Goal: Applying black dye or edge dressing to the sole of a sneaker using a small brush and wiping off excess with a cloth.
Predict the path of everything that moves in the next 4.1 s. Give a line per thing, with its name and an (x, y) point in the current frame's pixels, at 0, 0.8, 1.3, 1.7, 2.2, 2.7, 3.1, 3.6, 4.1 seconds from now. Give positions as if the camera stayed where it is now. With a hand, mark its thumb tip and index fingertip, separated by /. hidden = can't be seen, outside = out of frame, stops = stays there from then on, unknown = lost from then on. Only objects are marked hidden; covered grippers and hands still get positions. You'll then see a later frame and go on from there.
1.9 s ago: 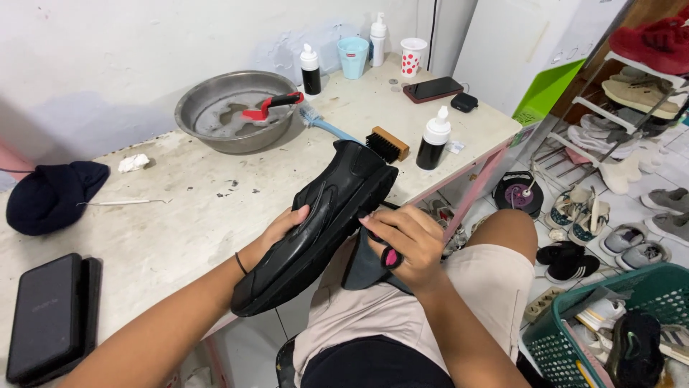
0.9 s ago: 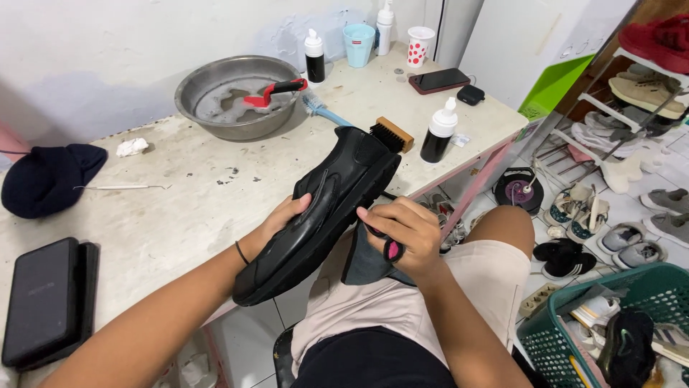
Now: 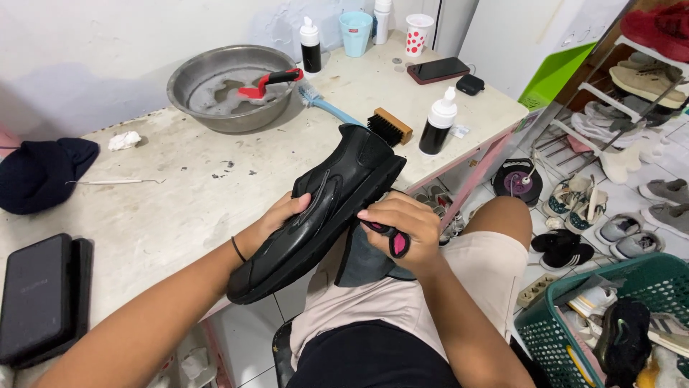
black sneaker: (320, 214) (320, 212) (318, 211) (314, 207) (320, 215) (321, 217) (320, 220) (320, 223) (308, 192)
grey and pink cloth: (366, 259) (364, 262) (364, 261) (362, 260) (376, 263) (373, 265) (378, 267) (408, 253) (387, 283)
left hand: (304, 190)/(332, 188) (307, 194)/(334, 194) (308, 189)/(333, 190) (307, 183)/(333, 181) (319, 190)/(335, 181) (322, 194)/(335, 186) (326, 196)/(338, 185) (329, 200)/(340, 191) (292, 177)/(308, 173)
right hand: (361, 217)/(357, 217) (362, 218)/(357, 214) (360, 221)/(357, 204) (360, 209)/(352, 206) (371, 213)/(364, 207) (357, 224)/(354, 218) (359, 214)/(356, 217) (397, 184)/(397, 184) (364, 230)/(358, 186)

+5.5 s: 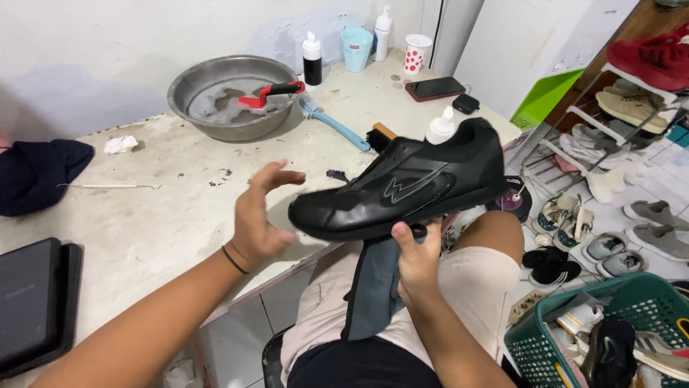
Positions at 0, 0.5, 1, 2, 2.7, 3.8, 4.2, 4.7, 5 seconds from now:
black sneaker: (404, 185) (384, 192) (318, 209) (289, 186) (285, 183) (312, 199) (308, 198) stops
grey and pink cloth: (377, 286) (362, 298) (355, 308) (463, 257) (372, 297) stops
small thin black brush: (338, 176) (338, 176) (338, 176) (338, 176) (338, 176) (371, 247) (377, 236) (384, 232) (387, 227)
left hand: (294, 248)/(283, 163) (342, 227)/(340, 183) (327, 235)/(285, 212) (314, 211)/(258, 183) (309, 205)/(259, 177) (326, 224)/(350, 229) (327, 227)/(352, 232) (328, 224)/(352, 228) (331, 222)/(354, 221)
right hand: (398, 223)/(428, 197) (347, 239)/(382, 204) (327, 259)/(351, 191) (505, 208)/(496, 187) (351, 199)/(357, 190) (362, 242)/(392, 242) (367, 234)/(394, 229) (374, 226)/(400, 223) (381, 217)/(406, 219)

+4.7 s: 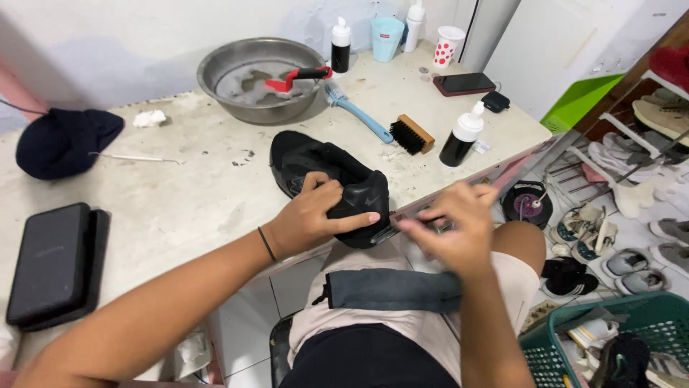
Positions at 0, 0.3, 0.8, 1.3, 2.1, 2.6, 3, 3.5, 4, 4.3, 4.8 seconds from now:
black sneaker: (336, 184) (332, 183) (332, 183) (334, 184) (341, 193) (347, 198) (348, 201) (338, 194) (318, 186) (308, 182) (296, 185)
small thin black brush: (415, 224) (416, 220) (419, 221) (411, 222) (399, 236) (406, 230) (408, 217) (414, 220) (407, 231) (374, 234) (391, 219)
left hand: (351, 213)/(376, 219) (354, 212)/(378, 213) (352, 212)/(375, 214) (345, 207)/(370, 213) (345, 218)/(366, 230) (338, 219)/(369, 237) (345, 224)/(371, 240) (347, 216)/(370, 227) (351, 212)/(378, 209) (354, 205)/(382, 196) (351, 200)/(381, 188)
right hand: (398, 220)/(424, 219) (406, 211)/(431, 215) (405, 212)/(432, 217) (408, 216)/(434, 218) (384, 237)/(408, 232) (387, 234)/(407, 229) (398, 216)/(416, 210) (405, 218)/(426, 214) (390, 224)/(424, 227) (364, 227)/(395, 231) (384, 210)/(415, 219)

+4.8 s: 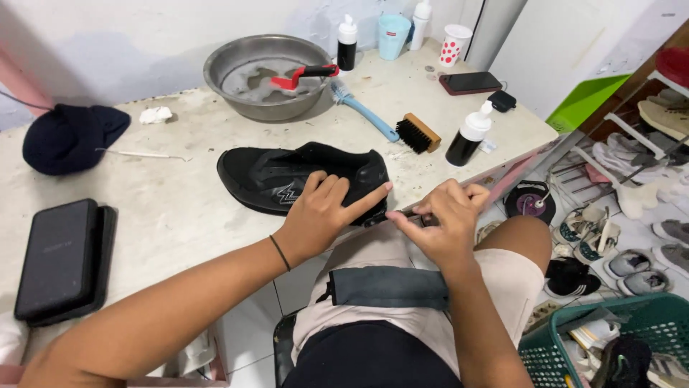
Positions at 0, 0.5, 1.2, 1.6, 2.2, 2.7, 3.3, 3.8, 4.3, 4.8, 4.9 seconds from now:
black sneaker: (304, 181) (302, 182) (299, 181) (296, 177) (292, 148) (277, 144) (340, 195) (345, 190) (339, 188) (323, 181) (318, 181)
grey and pink cloth: (388, 288) (388, 288) (388, 288) (388, 288) (388, 288) (398, 285) (413, 246) (406, 256) (406, 257) (388, 249) (387, 247)
small thin black brush: (398, 217) (399, 219) (414, 218) (449, 182) (415, 176) stops
left hand: (358, 197)/(388, 185) (353, 197)/(388, 185) (352, 197)/(384, 184) (341, 191)/(373, 173) (300, 167)/(297, 145) (300, 165)/(267, 149) (339, 225)/(349, 231) (342, 213)/(368, 226) (345, 213)/(369, 222) (359, 207)/(388, 203) (360, 206)/(388, 197)
right hand: (391, 207)/(422, 216) (383, 212)/(409, 222) (396, 209)/(424, 214) (432, 181)/(458, 188) (373, 244)/(368, 244) (367, 283)/(350, 270) (417, 210)/(424, 196) (402, 223)/(396, 208) (407, 230)/(396, 224) (389, 230)/(384, 232) (382, 229)/(379, 225)

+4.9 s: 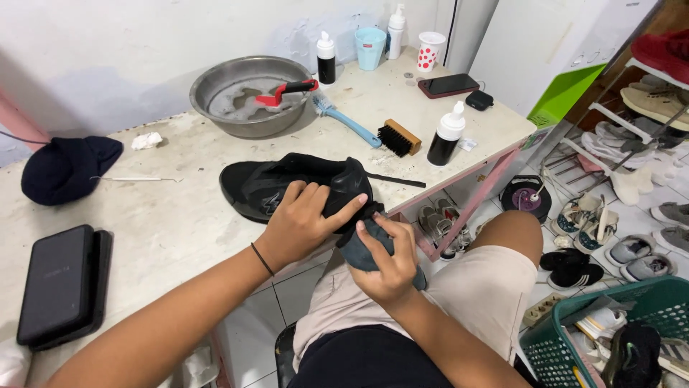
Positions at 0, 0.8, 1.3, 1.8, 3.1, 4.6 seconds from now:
black sneaker: (297, 190) (296, 193) (311, 197) (316, 198) (249, 147) (324, 200)
grey and pink cloth: (367, 248) (380, 243) (393, 235) (383, 249) (353, 283) (345, 296)
left hand: (341, 211)/(365, 199) (337, 210)/(365, 199) (320, 220)/(307, 219) (319, 216)/(334, 224) (271, 185)/(199, 121) (318, 234)/(307, 184)
right hand: (359, 230)/(356, 227) (363, 222)/(376, 218) (416, 219)/(422, 204) (364, 235)/(374, 221) (333, 263)/(334, 261) (383, 251)/(371, 266)

